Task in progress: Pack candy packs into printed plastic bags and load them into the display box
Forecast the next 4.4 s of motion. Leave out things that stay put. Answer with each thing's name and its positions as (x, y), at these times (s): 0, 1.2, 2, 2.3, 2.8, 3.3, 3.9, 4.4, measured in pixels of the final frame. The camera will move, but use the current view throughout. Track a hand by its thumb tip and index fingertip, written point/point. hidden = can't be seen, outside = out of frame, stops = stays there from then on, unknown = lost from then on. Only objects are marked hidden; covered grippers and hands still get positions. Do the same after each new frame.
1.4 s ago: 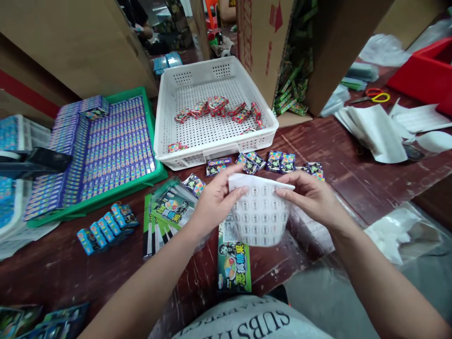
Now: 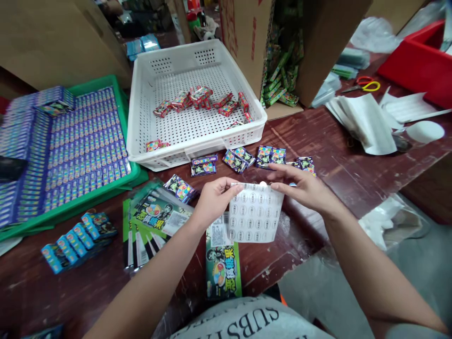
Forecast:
green printed plastic bag: (222, 257) (219, 278) (211, 285) (207, 301) (206, 300) (207, 300) (207, 311) (205, 311)
left hand: (242, 187)/(241, 188) (185, 264)/(188, 252) (166, 320)/(162, 305) (171, 314)/(166, 279) (155, 298)/(158, 278) (161, 289)/(164, 285) (165, 315)/(168, 306) outside/(136, 320)
right hand: (275, 184)/(271, 167) (198, 257)/(166, 241) (203, 278)/(204, 232) (192, 288)/(181, 243) (189, 290)/(189, 246) (175, 283)/(194, 229) (175, 320)/(172, 313) (156, 313)/(154, 302)

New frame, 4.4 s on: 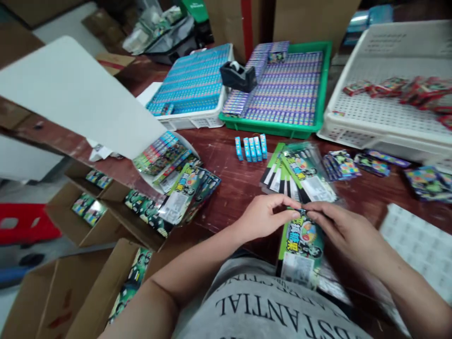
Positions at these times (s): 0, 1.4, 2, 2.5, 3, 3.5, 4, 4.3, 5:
green printed plastic bag: (302, 249) (283, 207) (279, 207) (295, 214) (269, 216) (266, 197) (279, 199) (280, 205) (278, 210)
left hand: (299, 216)/(300, 206) (291, 192)/(293, 191) (298, 202)/(289, 198) (304, 208)/(302, 212) (285, 212)/(278, 221) (271, 202)/(272, 197) (271, 189)/(272, 190) (273, 187)/(262, 170) (271, 181)/(271, 182)
right hand: (310, 215)/(302, 208) (294, 211)/(286, 189) (310, 198)/(314, 175) (313, 190)/(312, 171) (284, 201)/(291, 198) (281, 187)/(281, 180) (288, 177)/(285, 180) (291, 181)/(292, 172) (285, 183)/(283, 182)

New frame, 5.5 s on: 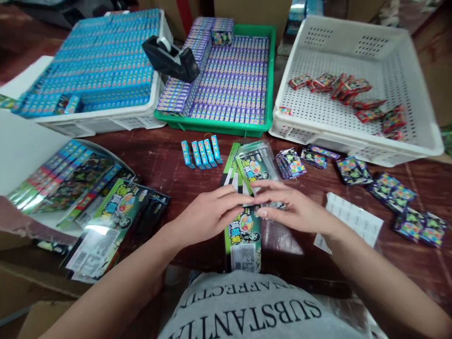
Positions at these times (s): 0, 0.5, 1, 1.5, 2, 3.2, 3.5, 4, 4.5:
green printed plastic bag: (243, 237) (226, 245) (201, 249) (214, 257) (191, 281) (178, 279) (193, 259) (213, 250) (237, 245)
purple candy pack: (286, 165) (284, 162) (220, 154) (252, 201) (240, 196) (233, 219) (239, 233) (266, 238) (274, 241)
blue candy pack: (216, 149) (216, 149) (212, 152) (222, 197) (222, 197) (225, 219) (231, 235) (257, 239) hidden
left hand: (240, 210)/(249, 207) (227, 207)/(232, 205) (184, 217)/(195, 218) (193, 244)/(201, 239) (152, 275)/(164, 270) (135, 289)/(146, 280) (151, 266)/(162, 258) (179, 245)/(184, 242) (199, 234)/(201, 231)
right hand: (264, 210)/(252, 199) (276, 176)/(266, 148) (215, 167)/(208, 136) (255, 216)/(232, 187) (239, 205)/(216, 184) (232, 234)/(216, 215) (234, 256)/(225, 224) (268, 255)/(257, 225) (269, 271)/(271, 221)

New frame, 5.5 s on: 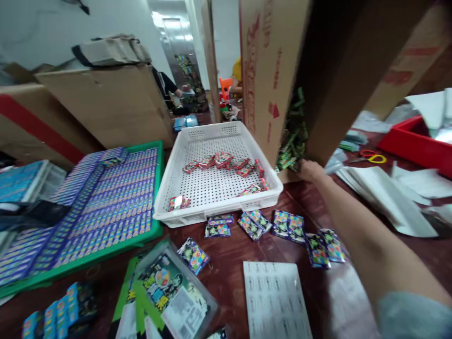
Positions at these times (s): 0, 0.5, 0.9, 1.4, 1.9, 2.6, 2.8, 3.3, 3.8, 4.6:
red candy pack: hidden (222, 162) (207, 170) outside outside outside outside outside hidden hidden
green candy pack: (297, 167) (260, 165) (218, 162) (227, 310) (235, 323) outside outside outside outside outside
right hand: (291, 170)/(294, 164) (220, 163)/(234, 153) (205, 171)/(220, 170) outside/(215, 285) outside/(243, 305) outside outside outside outside outside

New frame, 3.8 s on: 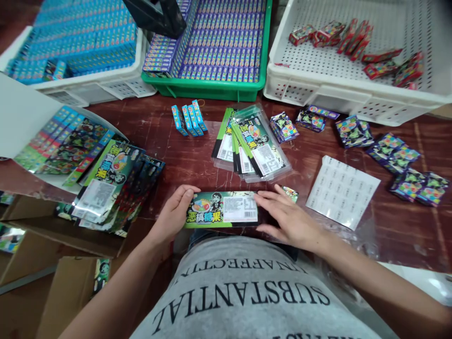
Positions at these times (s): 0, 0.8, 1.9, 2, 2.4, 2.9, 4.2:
green printed plastic bag: (222, 208) (236, 208) (270, 206) (273, 207) (289, 200) (315, 209) (298, 215)
green candy pack: (289, 195) (275, 210) hidden hidden hidden hidden hidden
left hand: (193, 190)/(197, 193) (202, 186)/(203, 189) (266, 178)/(267, 175) (270, 175)/(270, 167) (291, 169)/(288, 172) (332, 189)/(329, 189) (316, 200)/(303, 187)
right hand: (264, 228)/(256, 198) (281, 235)/(275, 186) (291, 186)/(288, 178) (295, 185)/(294, 171) (307, 173)/(303, 177) (370, 159)/(360, 150) (314, 196)/(340, 161)

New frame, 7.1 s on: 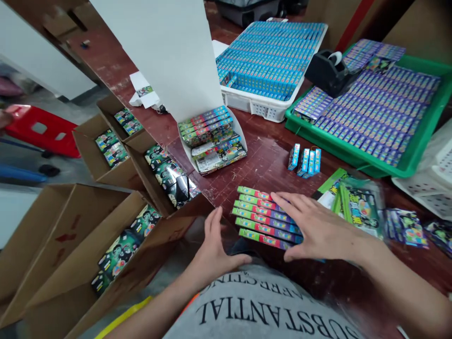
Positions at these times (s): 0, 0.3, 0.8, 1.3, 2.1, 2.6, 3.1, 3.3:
green printed plastic bag: (270, 241) (271, 241) (266, 242) (264, 240) (251, 196) (205, 152) (227, 175) (227, 172)
stack of filled candy bags: (268, 216) (270, 219) (267, 221) (266, 220) (251, 180) (206, 137) (226, 160) (227, 153)
white cardboard display box: (212, 140) (212, 140) (212, 140) (212, 143) (207, 131) (205, 128) (226, 148) (226, 146)
left hand: (247, 247)/(225, 203) (249, 240)/(239, 184) (248, 251)/(242, 189) (217, 167)/(223, 147) (200, 126)/(205, 114) (193, 120)/(197, 114) (205, 141)/(213, 136) (204, 138)/(214, 137)
right hand: (286, 249)/(271, 193) (290, 252)/(282, 199) (278, 248)/(278, 201) (280, 236)/(267, 198) (265, 195)/(252, 156) (215, 146)/(201, 121) (240, 168)/(222, 140) (242, 165)/(227, 143)

